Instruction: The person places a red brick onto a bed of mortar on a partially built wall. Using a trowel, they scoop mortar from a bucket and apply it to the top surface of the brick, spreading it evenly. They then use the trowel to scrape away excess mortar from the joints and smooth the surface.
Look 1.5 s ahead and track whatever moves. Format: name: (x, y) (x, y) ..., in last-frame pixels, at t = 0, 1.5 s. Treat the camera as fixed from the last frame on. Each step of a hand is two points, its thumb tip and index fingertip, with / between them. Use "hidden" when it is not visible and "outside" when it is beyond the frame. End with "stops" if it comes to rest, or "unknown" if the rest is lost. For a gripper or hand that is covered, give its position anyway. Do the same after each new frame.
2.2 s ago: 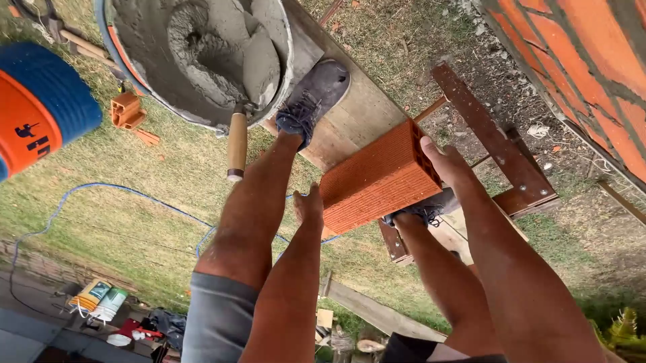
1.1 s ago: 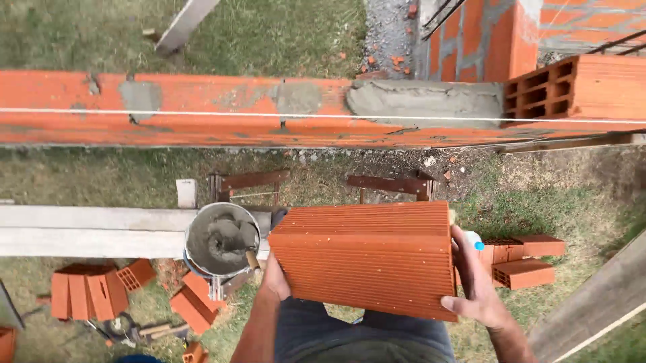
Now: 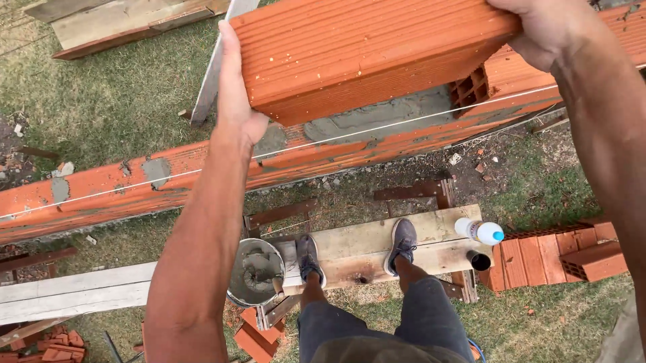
red hollow clay brick: (368, 52) (389, 93)
left hand: (218, 30)/(275, 29) (312, 76)/(321, 90)
right hand: (477, 10)/outside (451, 71)/(456, 37)

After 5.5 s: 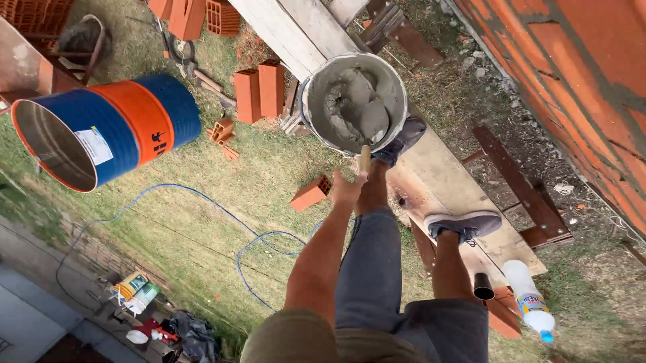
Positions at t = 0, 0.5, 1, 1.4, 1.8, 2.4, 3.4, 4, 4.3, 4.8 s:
steel trowel with wooden handle: (369, 139) (355, 131) (397, 278) outside outside outside outside outside outside outside
left hand: (364, 172)/(338, 166) (345, 141)/(344, 147) (310, 280)/(343, 222) outside outside outside outside outside outside outside

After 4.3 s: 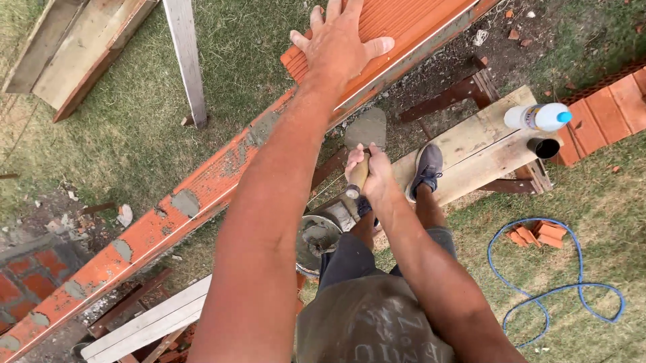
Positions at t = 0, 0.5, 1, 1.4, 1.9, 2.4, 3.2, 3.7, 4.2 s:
steel trowel with wooden handle: (363, 147) (366, 119) (460, 55) (602, 33) outside outside hidden hidden hidden
left hand: (390, 47)/outside (389, 43)/outside (391, 42)/outside (400, 41)/outside (411, 44)/outside (401, 52)/outside unknown
right hand: (371, 145)/(362, 148) (371, 114)/(363, 117) (461, 60)/(453, 63) (596, 58)/(564, 84) outside outside unknown

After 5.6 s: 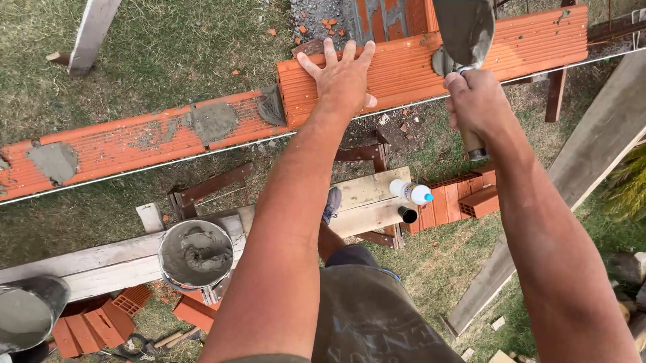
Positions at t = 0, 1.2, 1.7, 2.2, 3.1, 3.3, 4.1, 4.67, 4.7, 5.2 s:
steel trowel with wooden handle: (466, 63) (451, 58) (487, 62) (371, 105) (345, 102) (336, 96) (447, 193) (300, 164) (306, 161) (369, 141)
left hand: (376, 108)/(372, 44) (376, 108)/(373, 46) (353, 105)/(356, 43) (321, 118)/(327, 55) (303, 124)/(301, 58) (303, 126)/(301, 60) (308, 124)/(320, 60) (305, 123)/(325, 68) stops
right hand: (454, 79)/(445, 98) (440, 66)/(428, 83) (469, 81)/(455, 76) (351, 126)/(347, 123) (315, 125)/(322, 117) (315, 120)/(321, 121) (426, 191)/(418, 188) (310, 165)/(301, 158) (314, 163)/(305, 156) (379, 143)/(371, 136)

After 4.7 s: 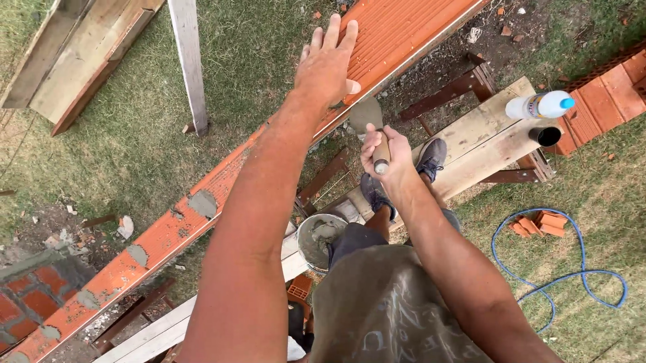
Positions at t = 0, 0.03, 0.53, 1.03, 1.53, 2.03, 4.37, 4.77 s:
steel trowel with wooden handle: (372, 129) (377, 124) (439, 70) outside outside (379, 191) outside outside
left hand: (355, 88)/(351, 20) (355, 88)/(352, 20) (353, 86)/(350, 17) (357, 84)/(354, 15) (354, 67)/(337, 21) (204, 321)/(195, 317) (301, 89)/(287, 83) (300, 89)/(287, 84)
right hand: (383, 126)/(370, 123) (387, 122)/(374, 120) (454, 66)/(439, 63) outside outside (403, 229)/(410, 225) outside outside

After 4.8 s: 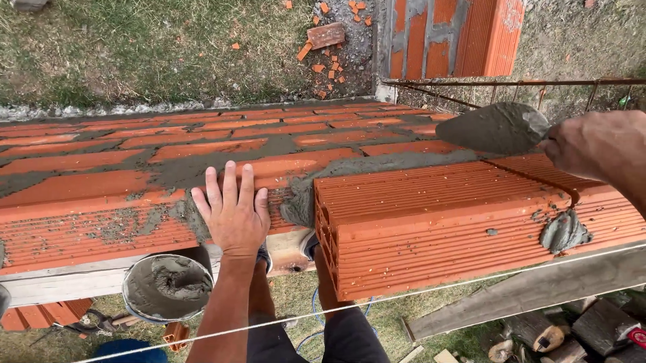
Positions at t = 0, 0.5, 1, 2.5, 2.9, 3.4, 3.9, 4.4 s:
steel trowel with wooden handle: (530, 133) (456, 137) (365, 131) (614, 356) outside outside outside (622, 341)
left hand: (263, 189)/(248, 167) (264, 190)/(247, 165) (256, 190)/(228, 165) outside (481, 310)/(493, 258) (440, 296)/(453, 242) (424, 281)/(437, 230) (424, 285)/(436, 233)
right hand: (545, 144)/(574, 159) (478, 153)/(493, 151) (390, 135)/(415, 139) outside outside outside outside outside/(554, 358)

